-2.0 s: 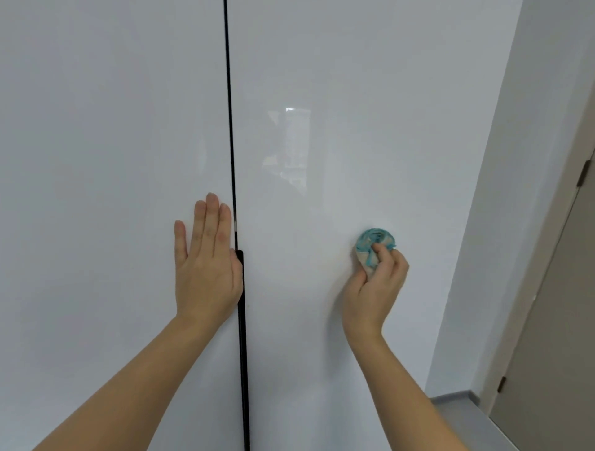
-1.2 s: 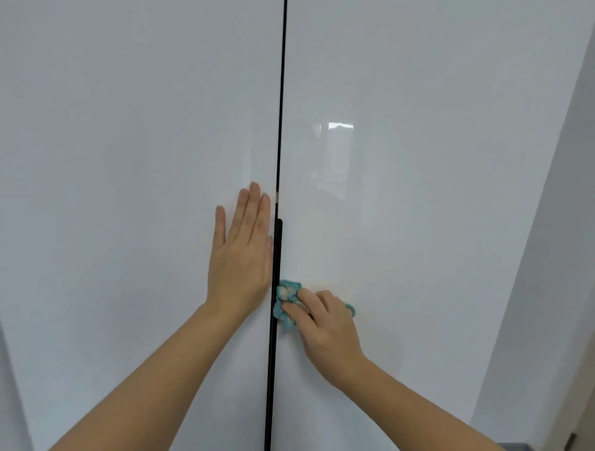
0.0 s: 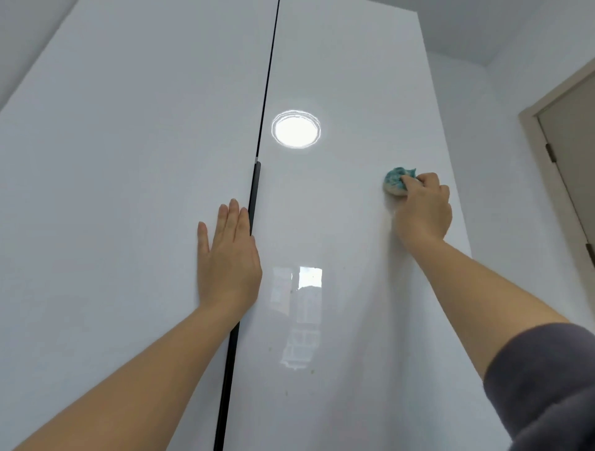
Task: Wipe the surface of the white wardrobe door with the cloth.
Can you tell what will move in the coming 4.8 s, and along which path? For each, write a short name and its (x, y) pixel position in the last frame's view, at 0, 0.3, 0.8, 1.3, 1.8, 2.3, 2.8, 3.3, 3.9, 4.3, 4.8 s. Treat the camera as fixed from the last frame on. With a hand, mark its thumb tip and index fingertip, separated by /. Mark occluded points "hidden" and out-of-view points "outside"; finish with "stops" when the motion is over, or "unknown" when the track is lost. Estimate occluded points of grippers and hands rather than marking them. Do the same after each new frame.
white cloth with teal trim: (400, 182) (452, 192) (317, 156) (319, 196) (470, 246) (287, 237) (269, 283) (478, 303) (312, 276) (249, 358) (450, 323)
left hand: (242, 237)/(236, 205) (245, 236)/(240, 206) (244, 235)/(240, 205) (244, 235)/(238, 206) (243, 236)/(238, 207) (238, 234)/(244, 206) (238, 272)/(237, 237) (240, 320)/(232, 275) (230, 322)/(237, 274) (223, 320)/(235, 277) (232, 337)/(226, 290)
right hand: (414, 205)/(408, 177) (457, 201)/(456, 192) (321, 173)/(318, 158) (340, 217)/(326, 203) (476, 269)/(479, 244) (296, 265)/(287, 235) (291, 298)/(273, 282) (489, 335)/(485, 302) (315, 307)/(309, 276) (272, 375)/(252, 362) (461, 352)/(458, 322)

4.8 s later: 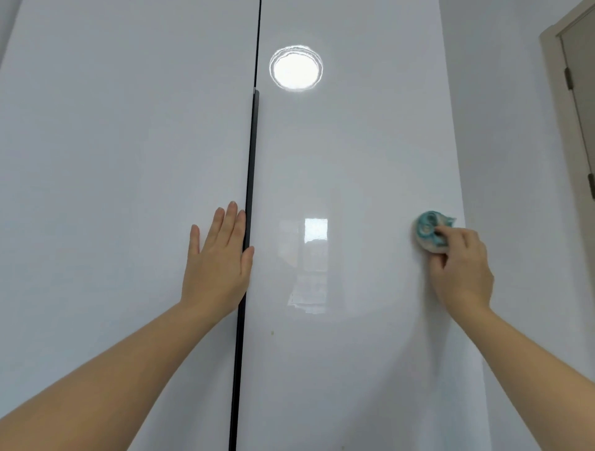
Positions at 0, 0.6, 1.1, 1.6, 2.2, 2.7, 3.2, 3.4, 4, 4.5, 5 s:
white cloth with teal trim: (433, 232) (308, 230) (316, 246) (372, 201) (434, 234) (330, 255) (257, 319) (260, 380) (427, 287) (391, 311) (262, 366)
left hand: (245, 243)/(236, 207) (241, 244)/(237, 207) (244, 245)/(237, 209) (245, 247)/(238, 210) (247, 250)/(237, 209) (241, 250)/(240, 213) (229, 292)/(230, 258) (234, 327)/(232, 289) (239, 336)/(232, 295) stops
right hand: (440, 254)/(440, 231) (314, 254)/(311, 236) (329, 266)/(325, 247) (372, 219)/(382, 200) (443, 253)/(449, 235) (336, 285)/(337, 258) (280, 328)/(264, 322) (286, 371)/(273, 379) (431, 313)/(434, 295) (384, 339)/(392, 320) (285, 385)/(271, 376)

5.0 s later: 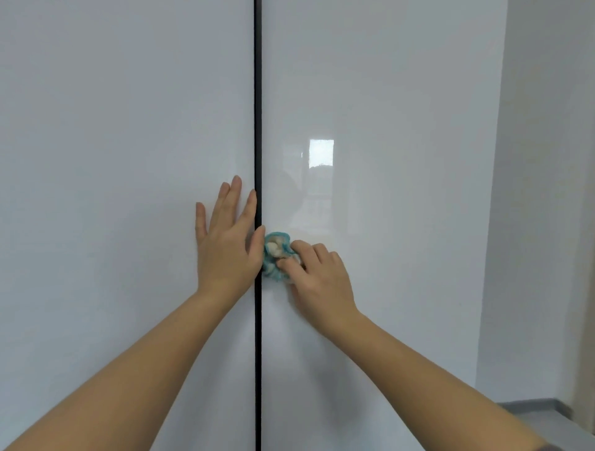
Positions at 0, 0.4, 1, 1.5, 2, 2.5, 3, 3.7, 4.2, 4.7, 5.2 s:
white cloth with teal trim: (280, 256) (437, 218) (424, 261) (277, 283) (426, 271) (447, 309) (283, 312) (458, 330) (379, 347) (277, 398) (451, 372)
left hand: (254, 226)/(249, 189) (256, 226)/(247, 191) (256, 226)/(247, 192) (255, 226)/(248, 193) (254, 254)/(246, 214) (255, 281)/(249, 248) (256, 282)/(250, 249) (256, 317)/(247, 278) (256, 318)/(248, 279) (254, 318)/(247, 280) (255, 362)/(246, 319)
right hand: (301, 271)/(289, 263) (442, 241)/(442, 219) (410, 286)/(423, 262) (295, 302)/(279, 290) (443, 294)/(430, 274) (431, 332)/(441, 302) (289, 350)/(276, 316) (463, 367)/(455, 334) (370, 377)/(373, 340) (308, 397)/(289, 399) (468, 408)/(457, 376)

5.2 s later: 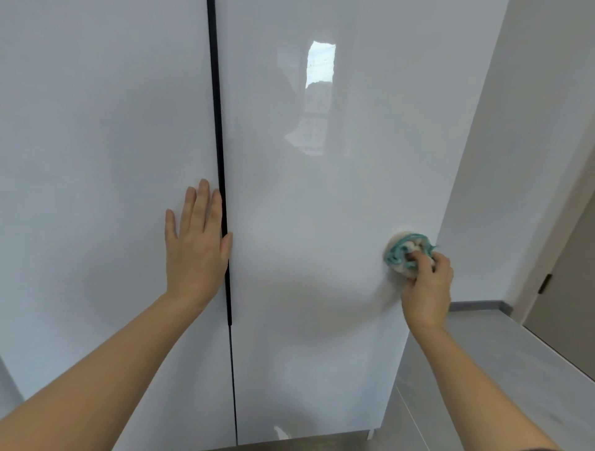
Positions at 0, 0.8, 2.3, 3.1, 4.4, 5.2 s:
white cloth with teal trim: (409, 255) (288, 271) (352, 326) (271, 243) (263, 346) (259, 412)
left hand: (222, 234)/(210, 192) (220, 235)/(212, 196) (241, 300)/(245, 268) (254, 245)/(258, 228) (246, 345)/(252, 340) (241, 410)/(250, 409)
right hand: (417, 283)/(414, 258) (281, 297)/(281, 272) (380, 332)/(360, 325) (293, 245)/(282, 227) (282, 338)/(269, 337) (274, 405)/(264, 405)

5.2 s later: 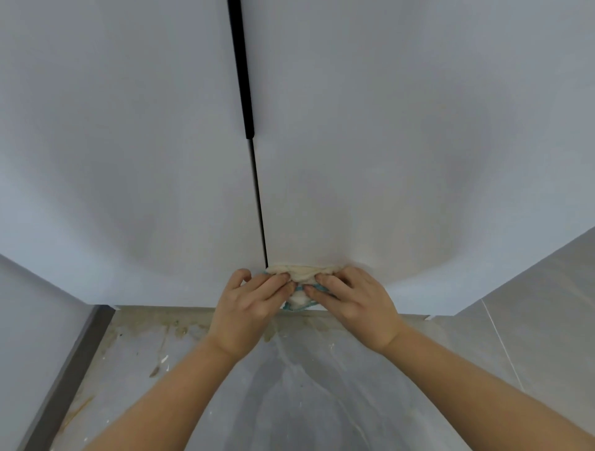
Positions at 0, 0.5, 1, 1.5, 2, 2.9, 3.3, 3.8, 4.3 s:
white cloth with teal trim: (301, 287) (299, 310) (300, 320) outside (462, 92) (366, 275) (358, 293) (349, 312) (340, 330)
left hand: (276, 282)/(289, 283) (273, 303)/(286, 306) (269, 322)/(285, 319) outside (416, 65)/(413, 80) (340, 272)/(346, 277) (338, 292)/(343, 297) (322, 328)/(337, 322) (310, 371)/(323, 352)
right hand: (324, 282)/(309, 280) (317, 298)/(309, 301) (327, 323)/(309, 317) outside (544, 70)/(498, 73) (391, 272)/(375, 269) (383, 292)/(366, 289) (369, 312)/(356, 308) (361, 341)/(349, 345)

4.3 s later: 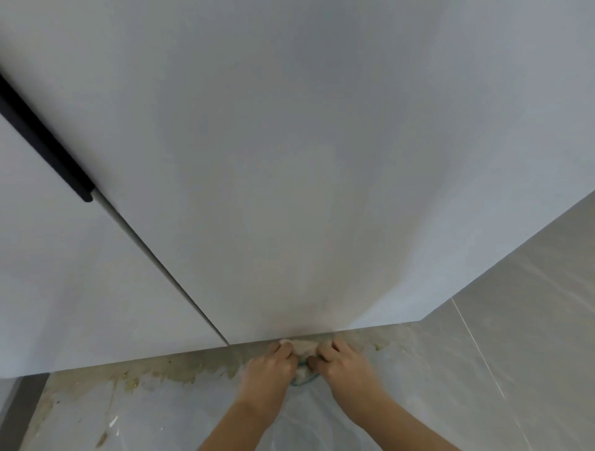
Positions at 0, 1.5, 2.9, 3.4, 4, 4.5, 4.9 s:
white cloth with teal trim: (304, 360) (565, 143) (363, 347) (444, 327) outside outside (564, 212)
left hand: (276, 411)/(287, 388) (510, 133)/(518, 142) (331, 378)/(348, 370) (417, 334)/(429, 324) outside outside (535, 202)/(536, 207)
right hand: (325, 372)/(314, 375) outside (394, 370)/(375, 351) (479, 331)/(456, 317) outside outside (591, 205)/(581, 198)

